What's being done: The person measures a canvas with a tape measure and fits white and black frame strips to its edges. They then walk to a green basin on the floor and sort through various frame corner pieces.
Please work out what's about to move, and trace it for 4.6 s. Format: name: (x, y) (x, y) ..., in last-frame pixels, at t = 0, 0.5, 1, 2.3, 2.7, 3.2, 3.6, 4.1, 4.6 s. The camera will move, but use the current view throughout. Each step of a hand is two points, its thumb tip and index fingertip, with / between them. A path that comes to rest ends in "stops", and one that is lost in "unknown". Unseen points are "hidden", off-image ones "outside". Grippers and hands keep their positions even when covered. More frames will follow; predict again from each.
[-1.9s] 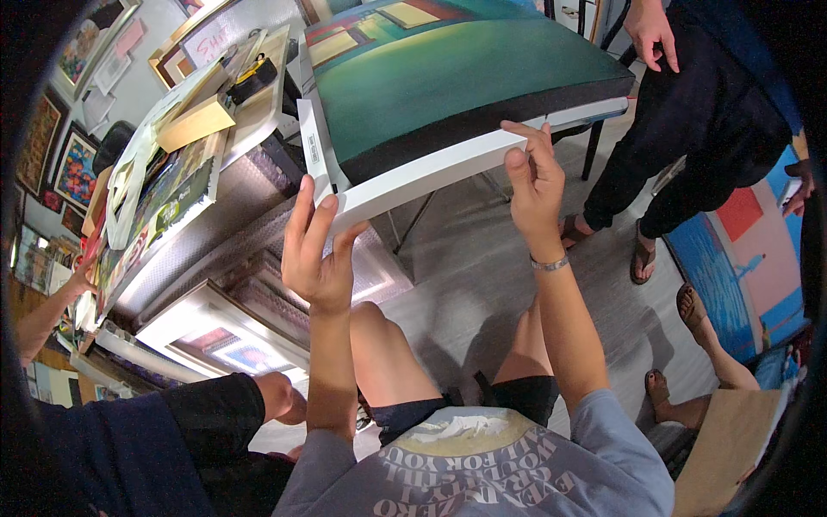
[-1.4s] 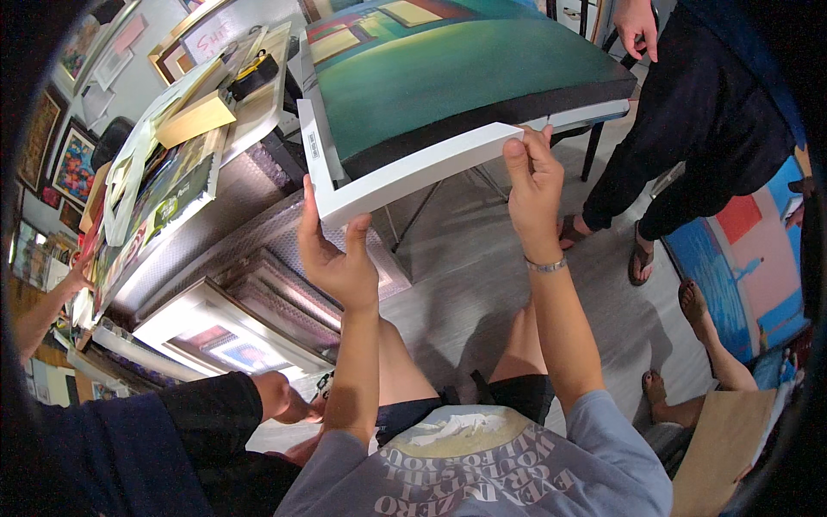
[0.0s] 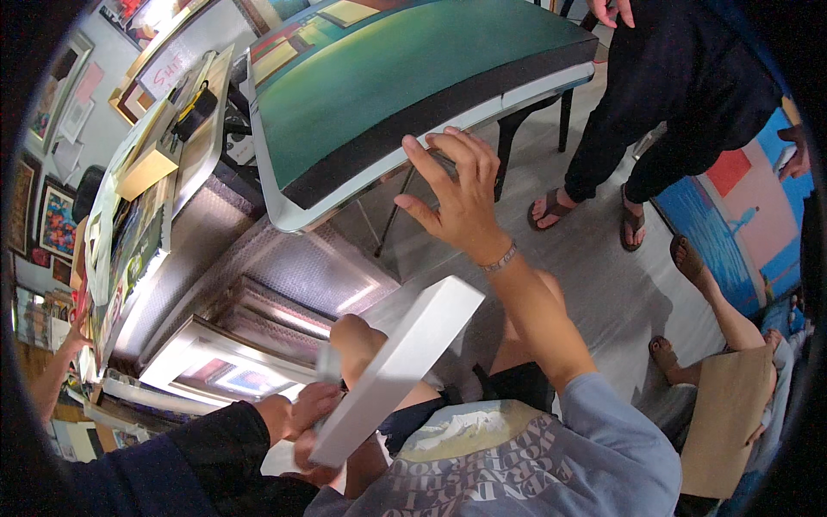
white L-shaped frame corner sample: (385, 381) (441, 316) (457, 320) (450, 318) (455, 319) (465, 320) (344, 368) hidden (104, 176)
left hand: (361, 413)/(310, 431) (435, 340)/(410, 335) (455, 333)/(436, 325) (454, 325)/(437, 322) (465, 323)/(447, 321) (478, 329)/(456, 321) (356, 441)/(324, 415) (52, 266)/(38, 239) (119, 184)/(111, 171)
right hand: (397, 203)/(405, 147) (403, 202)/(398, 153) (403, 195)/(397, 151) (477, 129)/(510, 81) (411, 181)/(443, 114) (423, 179)/(441, 122) (598, 68)/(612, 60) (580, 54)/(592, 50) (575, 53)/(586, 51)

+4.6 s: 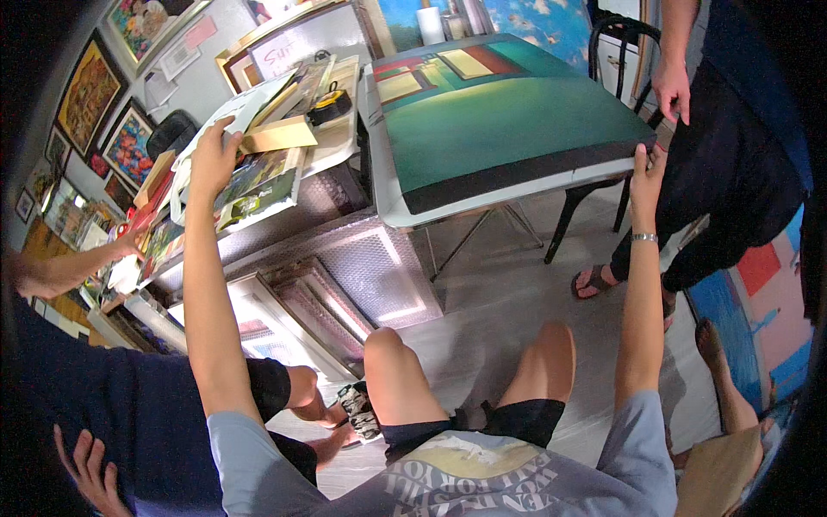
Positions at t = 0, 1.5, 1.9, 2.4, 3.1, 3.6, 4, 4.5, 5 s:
white L-shaped frame corner sample: (236, 119) (212, 152) stops
green canvas painting with black edges: (498, 116) (503, 66) (495, 41) (427, 17) (437, 5) (426, 12) (479, 34) (492, 63) (503, 71)
left hand: (237, 132)/(230, 118) (401, 141)/(381, 136) (372, 89)/(399, 89) (335, 47)/(370, 39) (338, 42)/(367, 39) (339, 45)/(368, 42) (355, 89)/(382, 86) (383, 135)/(403, 133) (396, 139)/(418, 138)
right hand: (640, 144)/(650, 143) (657, 94)/(657, 88) (655, 70)/(641, 67) (563, 22)/(538, 29) (548, 7)/(537, 13) (547, 11)/(533, 17) (544, 61)/(514, 72) (511, 119)/(501, 116) (564, 126)/(532, 118)

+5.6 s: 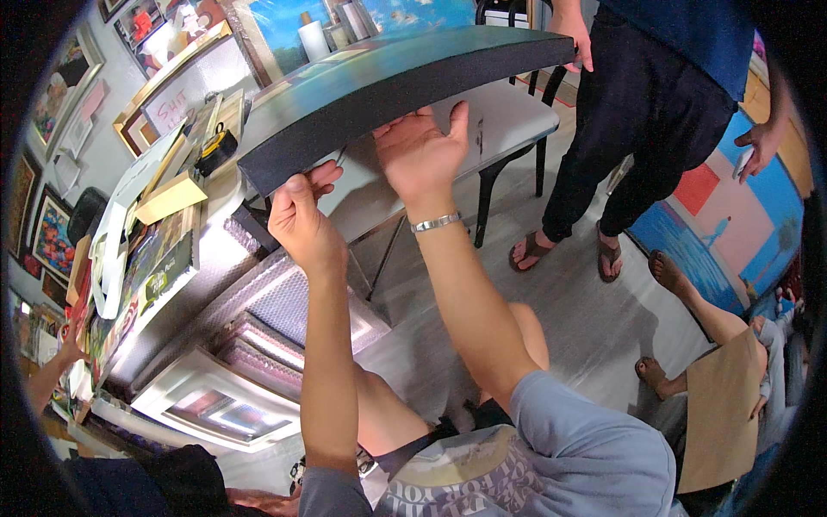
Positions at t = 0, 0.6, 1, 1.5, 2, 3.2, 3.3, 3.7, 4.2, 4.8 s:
green canvas painting with black edges: (388, 70) (369, 78) (363, 80) (367, 80) (379, 79) (383, 74) (386, 75) (381, 75) (372, 76) (369, 83)
left hand: (288, 179)/(312, 175) (293, 180)/(319, 203) (284, 183)/(312, 203) (286, 181)/(314, 203) (287, 181)/(312, 198) (279, 182)/(303, 205) (279, 182)/(304, 204) (285, 187)/(310, 202) (289, 186)/(314, 203) (297, 182)/(320, 201)
right hand: (467, 104)/(418, 95) (471, 104)/(429, 97) (467, 106)/(425, 107) (433, 126)/(427, 135) (414, 124)/(407, 81) (388, 163)/(404, 157) (376, 174)/(393, 163) (373, 190)/(392, 184) (376, 187)/(398, 184) (385, 190)/(405, 185)

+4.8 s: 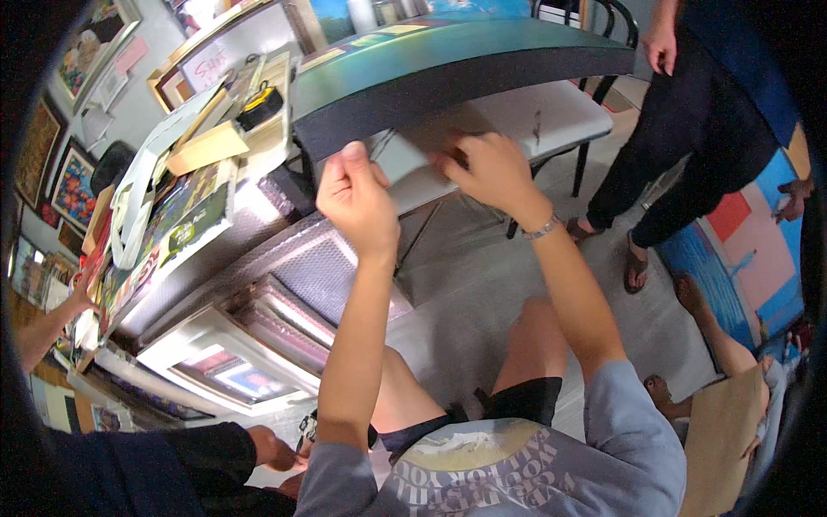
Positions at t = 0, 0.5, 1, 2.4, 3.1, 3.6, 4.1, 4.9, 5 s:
green canvas painting with black edges: (439, 54) (462, 48) (465, 46) (427, 95) (443, 108) (458, 93) (445, 97) (455, 97) (456, 96)
left hand: (352, 143)/(373, 167) (338, 151)/(359, 171) (335, 151)/(355, 173) (337, 219)/(340, 203) (340, 209)/(336, 204) (338, 214)/(333, 205) (337, 219)/(338, 204) (331, 215)/(341, 213) (331, 214)/(339, 214)
right hand: (438, 166)/(457, 164) (431, 163)/(447, 161) (434, 164)/(443, 160) (526, 129)/(513, 143) (519, 133)/(507, 148) stops

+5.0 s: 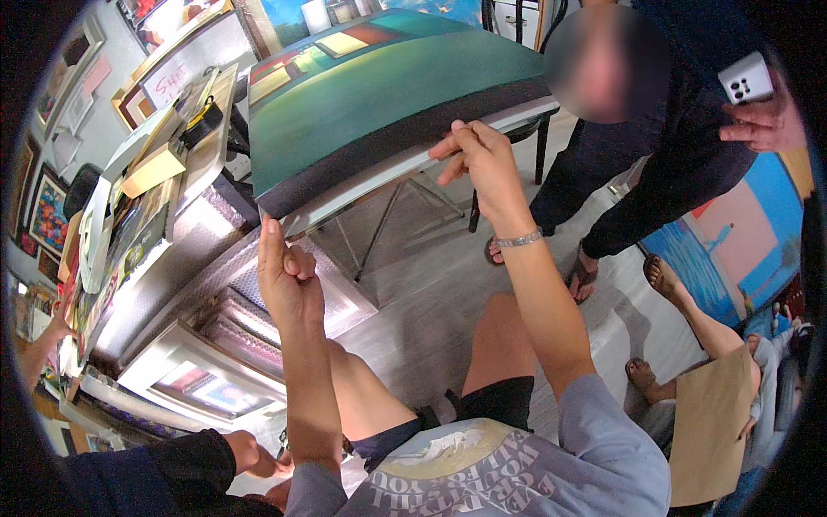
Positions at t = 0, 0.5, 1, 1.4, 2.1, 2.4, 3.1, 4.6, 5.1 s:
green canvas painting with black edges: (381, 90) (382, 87) (378, 90) (379, 90) (367, 91) (363, 92) (358, 81) (363, 91) (363, 91)
left hand: (267, 223)/(275, 222) (264, 225)/(268, 210) (267, 227)/(273, 215) (273, 230)/(274, 214) (290, 229)/(283, 217) (290, 218)/(288, 212) (294, 222)/(296, 216) (292, 227)/(287, 218) (291, 234)/(283, 224)
right hand: (457, 122)/(445, 142) (454, 119)/(442, 138) (455, 122)/(442, 146) (457, 124)/(442, 145) (463, 127)/(450, 145) (462, 123)/(452, 142) (458, 162)/(454, 137) unknown

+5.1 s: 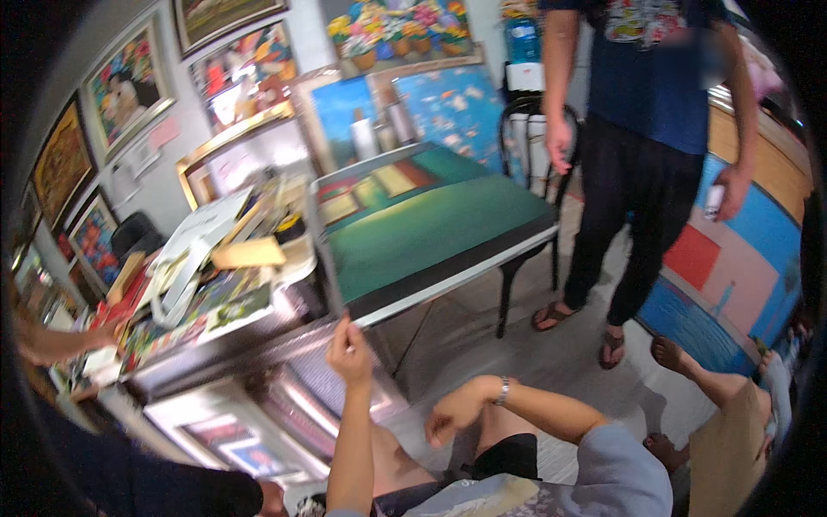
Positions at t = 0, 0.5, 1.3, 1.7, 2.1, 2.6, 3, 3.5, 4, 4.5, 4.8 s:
left hand: (355, 323)/(349, 315) (377, 323)/(349, 312) (384, 327)/(352, 316) (385, 323)/(352, 312) (385, 323)/(355, 310) (383, 324)/(353, 311) (382, 325)/(352, 313) (377, 325)/(345, 314) (387, 322)/(356, 309) (392, 319)/(363, 304) (393, 325)/(372, 315)
right hand: (441, 442)/(434, 437) (490, 394)/(500, 390) (488, 399)/(500, 394) (488, 393)/(501, 386) (490, 393)/(503, 387) (486, 393)/(502, 389) (489, 394)/(503, 390) (489, 394)/(501, 392) (473, 425)/(479, 418) (217, 244)/(211, 223) (212, 255)/(203, 237)

